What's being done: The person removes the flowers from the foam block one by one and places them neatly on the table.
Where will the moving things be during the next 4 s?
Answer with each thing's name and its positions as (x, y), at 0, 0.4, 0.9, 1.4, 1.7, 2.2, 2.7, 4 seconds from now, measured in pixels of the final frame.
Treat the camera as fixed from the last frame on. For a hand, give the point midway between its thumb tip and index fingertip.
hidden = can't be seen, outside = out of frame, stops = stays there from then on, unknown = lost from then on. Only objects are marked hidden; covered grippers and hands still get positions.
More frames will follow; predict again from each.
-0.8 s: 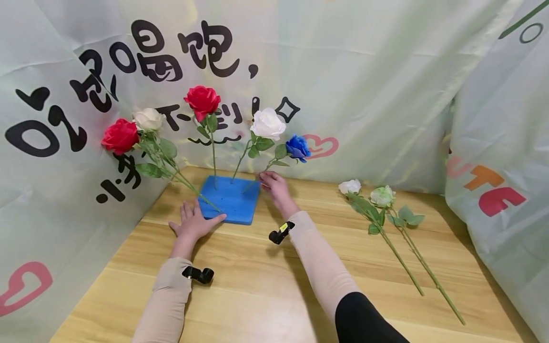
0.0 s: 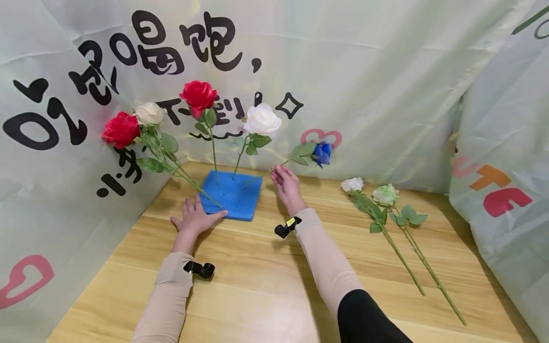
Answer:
blue rose: (298, 156) (313, 158) (323, 171) (319, 183) (320, 189) (326, 196) (336, 206) (348, 212)
right hand: (282, 168) (294, 167) (299, 181) (305, 197) (313, 208) (327, 218) (342, 225) (385, 226)

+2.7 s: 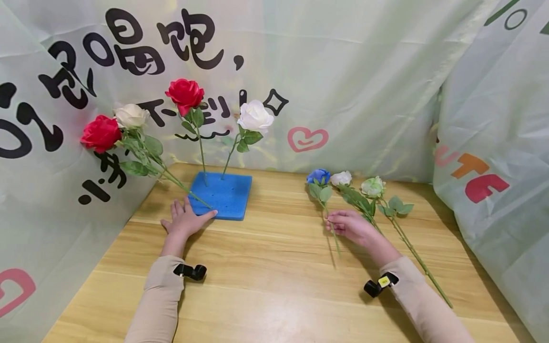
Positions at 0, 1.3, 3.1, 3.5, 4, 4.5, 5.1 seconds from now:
blue rose: (324, 201) (335, 207) stops
right hand: (331, 220) (373, 218) (307, 202) (284, 195) (263, 184) (247, 177) (239, 164)

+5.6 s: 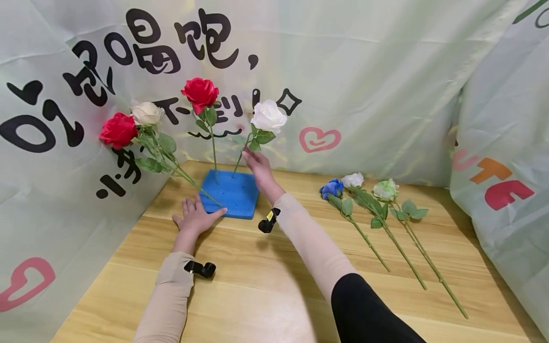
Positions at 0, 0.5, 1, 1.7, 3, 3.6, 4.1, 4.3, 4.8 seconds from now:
large white rose: (250, 137) (249, 138) (266, 136) (272, 141) (269, 139) (250, 126) (256, 120) (262, 124) (275, 142)
right hand: (248, 148) (247, 147) (258, 146) (264, 145) (262, 145) (247, 135) (254, 128) (258, 133) (268, 154)

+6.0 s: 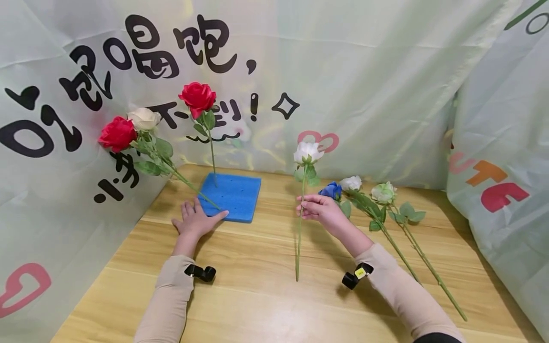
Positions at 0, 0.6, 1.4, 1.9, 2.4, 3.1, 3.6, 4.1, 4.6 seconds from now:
large white rose: (303, 191) (309, 207) (311, 212) (313, 212) (318, 209) (306, 213) stops
right hand: (304, 201) (311, 213) (316, 211) (322, 210) (331, 207) (320, 194) (297, 187) (273, 179) (243, 176)

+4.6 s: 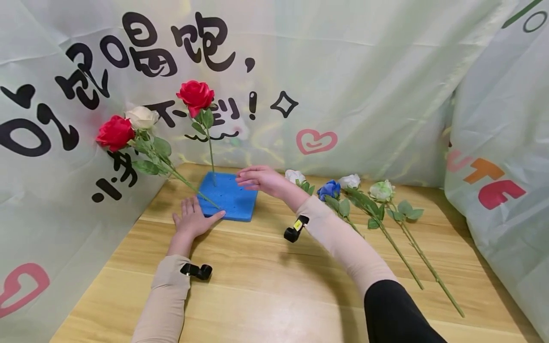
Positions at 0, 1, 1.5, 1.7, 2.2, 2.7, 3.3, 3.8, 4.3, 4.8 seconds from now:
red rose: (154, 161) (154, 161) (154, 161) (159, 161) (167, 165) (203, 148) (211, 147) (209, 141) (219, 149) (239, 150)
right hand: (242, 175) (212, 179) (204, 183) (204, 187) (202, 191) (211, 179) (214, 174) (224, 166) (233, 174) (248, 178)

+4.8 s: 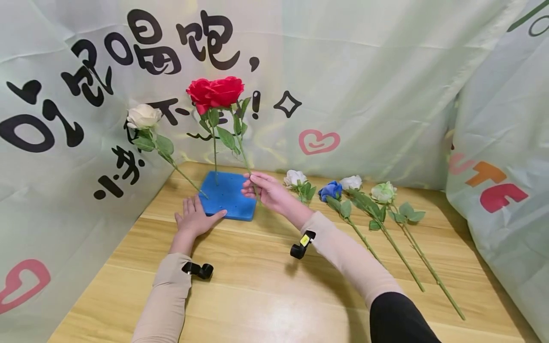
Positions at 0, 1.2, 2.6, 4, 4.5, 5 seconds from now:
red rose: (242, 150) (282, 191) (285, 216) (290, 218) stops
right hand: (251, 177) (289, 211) (296, 228) (311, 210) (296, 191) (275, 175)

